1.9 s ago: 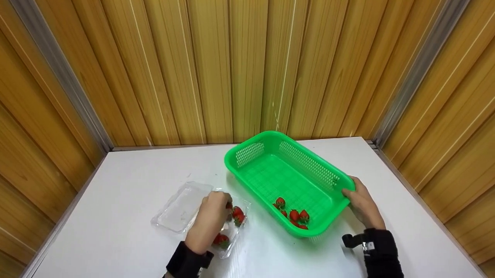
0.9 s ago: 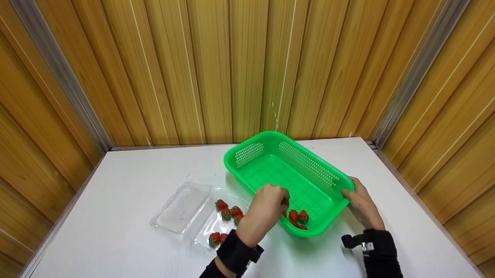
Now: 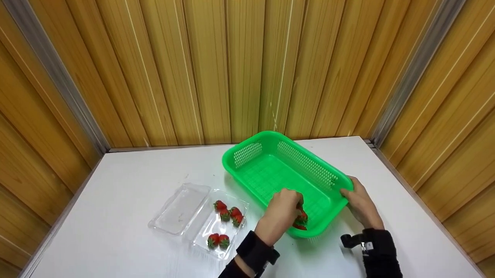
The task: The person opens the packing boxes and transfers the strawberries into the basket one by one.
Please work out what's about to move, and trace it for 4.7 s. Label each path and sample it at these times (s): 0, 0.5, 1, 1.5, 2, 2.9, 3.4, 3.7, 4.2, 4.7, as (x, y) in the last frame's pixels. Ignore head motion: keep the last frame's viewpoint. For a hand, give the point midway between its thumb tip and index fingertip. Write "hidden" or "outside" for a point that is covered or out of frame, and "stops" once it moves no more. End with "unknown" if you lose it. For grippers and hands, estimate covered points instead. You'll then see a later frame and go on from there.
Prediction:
red strawberry: (299, 208) (298, 208) (302, 221) stops
red strawberry: (213, 240) (213, 240) (213, 240) (213, 240) (214, 239) (216, 238) (214, 232) (214, 228) stops
left hand: (305, 215) (301, 212) (302, 206) (287, 201) (245, 206) (217, 239) (216, 233) stops

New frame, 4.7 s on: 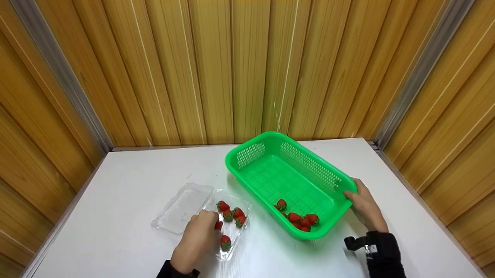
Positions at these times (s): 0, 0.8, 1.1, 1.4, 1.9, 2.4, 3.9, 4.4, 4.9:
red strawberry: (219, 225) (227, 217) (233, 215) (246, 210) (274, 207) (287, 208) (302, 222) stops
left hand: (218, 234) (228, 226) (233, 223) (247, 218) (272, 215) (285, 213) (311, 218) (300, 212) (259, 213)

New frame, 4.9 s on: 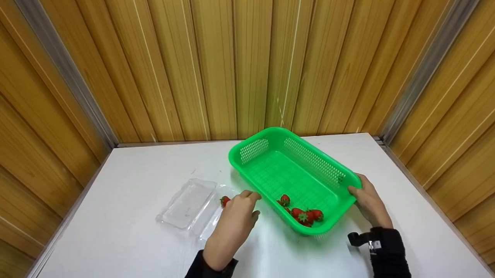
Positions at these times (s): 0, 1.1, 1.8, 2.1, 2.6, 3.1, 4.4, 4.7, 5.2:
red strawberry: hidden (232, 234) (231, 231) (229, 229) (228, 218) (227, 212) (256, 199) (269, 197) (290, 198)
left hand: (262, 209) (234, 239) (233, 238) (228, 236) (233, 224) (233, 218) (261, 203) (273, 202) (294, 204)

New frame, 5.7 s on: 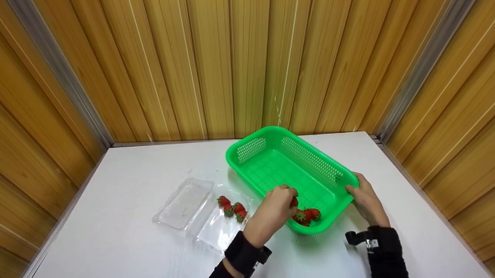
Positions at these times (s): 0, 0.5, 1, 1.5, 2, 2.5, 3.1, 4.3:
left hand: (296, 208) (298, 209) (305, 204) (302, 203) (272, 198) (232, 209) (234, 216) (229, 216)

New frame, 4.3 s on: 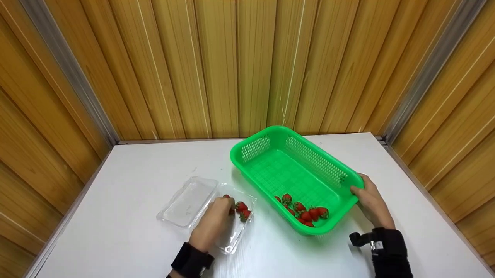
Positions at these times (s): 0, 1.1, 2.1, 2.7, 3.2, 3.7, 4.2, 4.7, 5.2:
red strawberry: (231, 210) (229, 208) (232, 206) (232, 205) (232, 205) (238, 203) (263, 197) (288, 197) (309, 201)
left hand: (233, 215) (230, 214) (236, 214) (237, 211) (238, 211) (245, 210) (266, 203) (291, 204) (311, 208)

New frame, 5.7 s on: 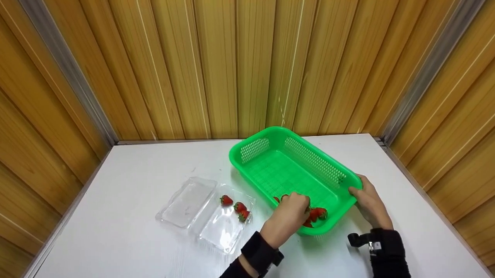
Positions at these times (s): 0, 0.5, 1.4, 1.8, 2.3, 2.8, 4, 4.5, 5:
left hand: (308, 214) (308, 214) (297, 207) (261, 207) (243, 213) (246, 219) stops

